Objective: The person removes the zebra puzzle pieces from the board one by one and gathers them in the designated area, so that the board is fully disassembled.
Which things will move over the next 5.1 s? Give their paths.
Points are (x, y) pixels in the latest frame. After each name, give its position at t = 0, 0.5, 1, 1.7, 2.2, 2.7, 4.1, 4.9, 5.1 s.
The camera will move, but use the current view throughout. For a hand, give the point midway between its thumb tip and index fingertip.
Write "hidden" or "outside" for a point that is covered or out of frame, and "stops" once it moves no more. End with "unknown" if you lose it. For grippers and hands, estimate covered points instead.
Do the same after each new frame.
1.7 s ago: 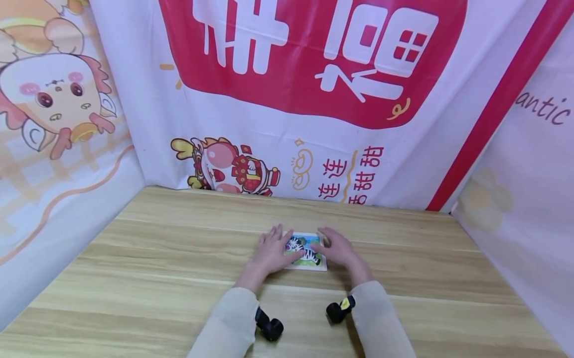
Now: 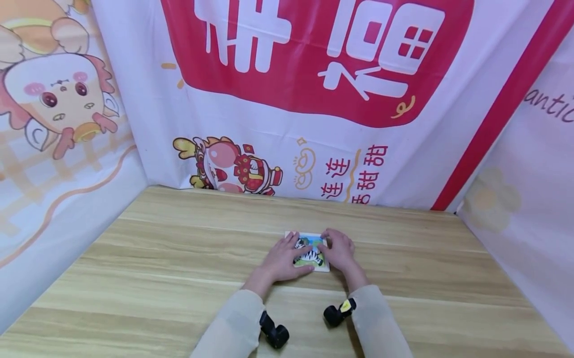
light blue sky puzzle piece: (317, 240) (318, 239) (318, 239) (318, 239) (318, 238) (324, 234) (391, 232) (405, 243) (405, 244)
right hand: (315, 240) (315, 240) (315, 238) (315, 237) (317, 237) (324, 234) (387, 231) (402, 240) (404, 242)

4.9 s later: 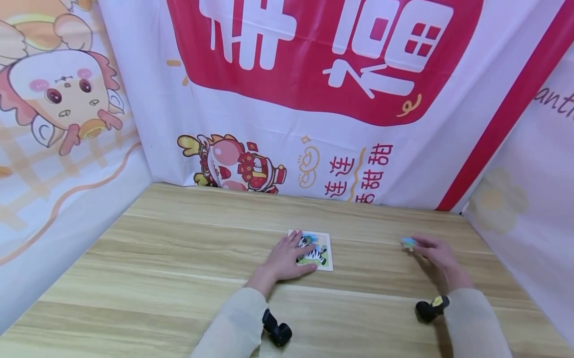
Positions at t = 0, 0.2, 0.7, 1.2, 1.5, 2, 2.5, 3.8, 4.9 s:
right hand: (407, 240) (408, 243) (408, 244) (407, 243) (407, 243) (410, 240) (369, 226) (311, 239) (310, 237)

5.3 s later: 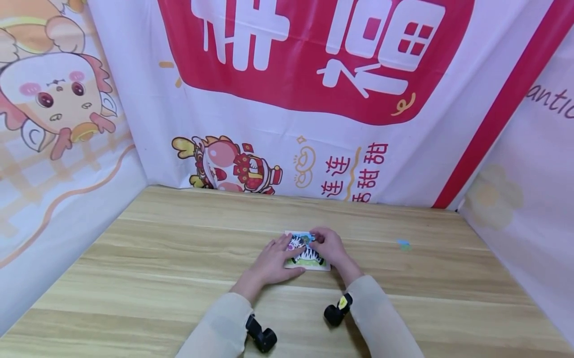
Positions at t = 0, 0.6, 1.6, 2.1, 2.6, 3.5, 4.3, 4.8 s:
blue puzzle piece with zebra mane: (308, 238) (307, 238) (311, 233) (327, 229) (360, 226) (389, 235) (384, 242) (383, 242)
right hand: (305, 237) (304, 236) (310, 233) (327, 228) (359, 227) (385, 235) (382, 241) (382, 241)

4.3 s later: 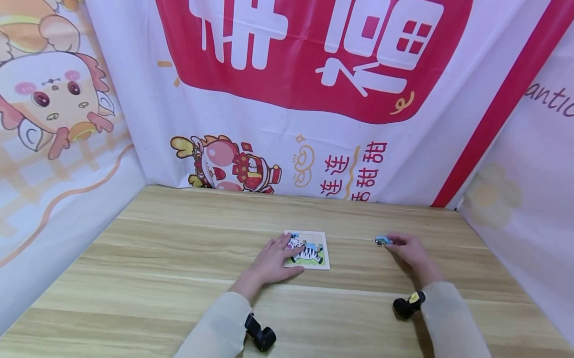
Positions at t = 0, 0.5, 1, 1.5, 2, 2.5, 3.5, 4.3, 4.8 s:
right hand: (381, 240) (381, 240) (383, 237) (375, 229) (343, 224) (317, 226) (296, 234) (293, 240) (292, 238)

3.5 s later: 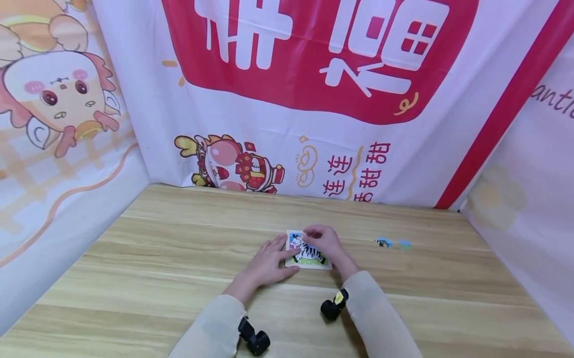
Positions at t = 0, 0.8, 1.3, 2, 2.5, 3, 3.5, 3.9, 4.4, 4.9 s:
blue puzzle piece with zebra head: (295, 238) (295, 238) (295, 237) (295, 236) (296, 237) (298, 235) (315, 228) (333, 226) (358, 227) (367, 233)
right hand: (299, 234) (295, 239) (295, 238) (295, 233) (294, 234) (298, 232) (315, 226) (332, 225) (357, 225) (366, 233)

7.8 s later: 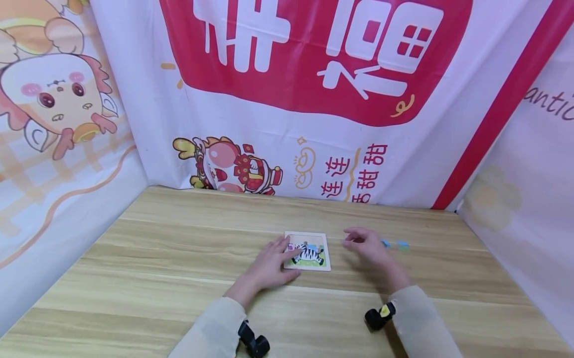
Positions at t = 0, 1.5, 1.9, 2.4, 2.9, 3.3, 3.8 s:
puzzle piece with striped zebra rump: (317, 249) (316, 249) (316, 248) (316, 248) (318, 247) (326, 242) (347, 238)
right hand: (339, 236) (316, 249) (317, 247) (317, 247) (318, 246) (326, 241) (346, 238)

